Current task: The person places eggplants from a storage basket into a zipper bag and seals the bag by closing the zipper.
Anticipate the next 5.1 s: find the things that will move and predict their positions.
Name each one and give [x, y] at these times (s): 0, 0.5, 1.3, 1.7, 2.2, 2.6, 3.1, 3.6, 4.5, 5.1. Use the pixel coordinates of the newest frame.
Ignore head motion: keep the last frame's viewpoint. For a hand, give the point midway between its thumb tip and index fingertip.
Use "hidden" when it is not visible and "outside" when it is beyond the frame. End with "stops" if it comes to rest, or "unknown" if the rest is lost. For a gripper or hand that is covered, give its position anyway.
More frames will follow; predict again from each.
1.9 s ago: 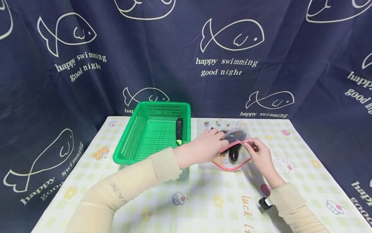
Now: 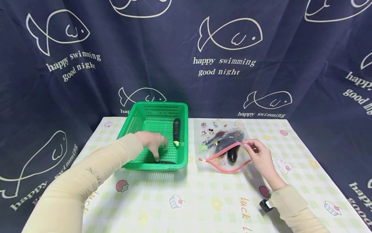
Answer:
dark eggplant with green stem: [160, 162] [160, 162] [158, 162] [158, 161] [158, 160] [158, 155] [161, 145] [167, 138] [181, 133] [192, 138]
left hand: [166, 154] [163, 160] [162, 163] [162, 163] [162, 160] [163, 155] [167, 144] [173, 137] [184, 132] [195, 137]

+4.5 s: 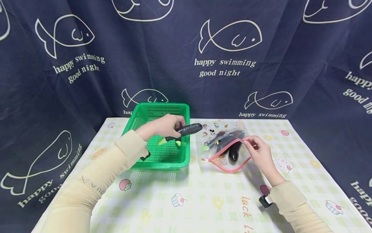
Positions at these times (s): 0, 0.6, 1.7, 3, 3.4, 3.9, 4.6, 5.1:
dark eggplant with green stem: [182, 132] [193, 137] [217, 150] [231, 160] [234, 160] [237, 159] [239, 157] [240, 155]
left hand: [186, 132] [196, 136] [220, 152] [232, 163] [234, 164] [236, 165] [239, 163] [240, 160]

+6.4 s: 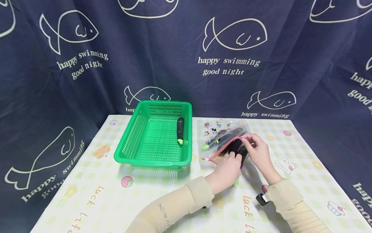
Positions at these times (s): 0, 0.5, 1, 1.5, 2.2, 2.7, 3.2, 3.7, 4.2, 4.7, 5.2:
dark eggplant with green stem: [242, 156] [241, 159] [241, 159] [240, 159] [241, 156] [240, 154] [241, 151] [241, 149] stops
left hand: [243, 165] [242, 178] [243, 180] [243, 179] [243, 175] [244, 170] [245, 167] [245, 163] stops

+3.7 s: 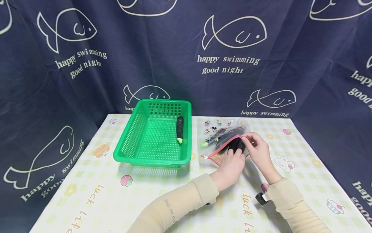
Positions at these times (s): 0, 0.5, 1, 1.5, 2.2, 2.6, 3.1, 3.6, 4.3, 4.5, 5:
left hand: [244, 162] [245, 160] [246, 159] [246, 160] [246, 158] [245, 154] [246, 146] [236, 137] [209, 120] [202, 117] [190, 115]

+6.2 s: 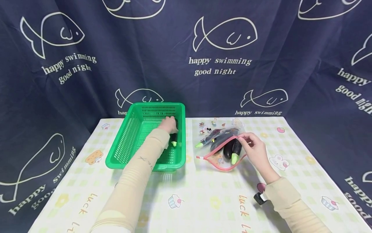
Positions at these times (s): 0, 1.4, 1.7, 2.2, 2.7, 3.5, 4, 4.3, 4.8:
dark eggplant with green stem: [174, 132] [171, 132] [169, 130] [164, 129] [162, 128] [165, 126] [165, 128] [166, 129] [170, 135]
left hand: [178, 124] [174, 127] [173, 127] [170, 127] [169, 125] [174, 119] [175, 119] [177, 120] [183, 124]

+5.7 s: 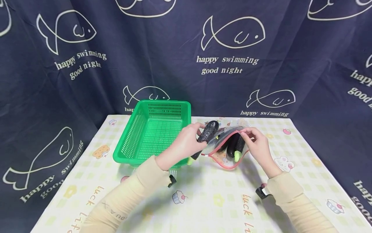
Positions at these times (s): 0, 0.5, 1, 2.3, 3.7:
dark eggplant with green stem: [204, 140] [215, 154] [224, 164] [232, 151] [234, 142]
left hand: [209, 135] [222, 152] [230, 161] [235, 159] [239, 148]

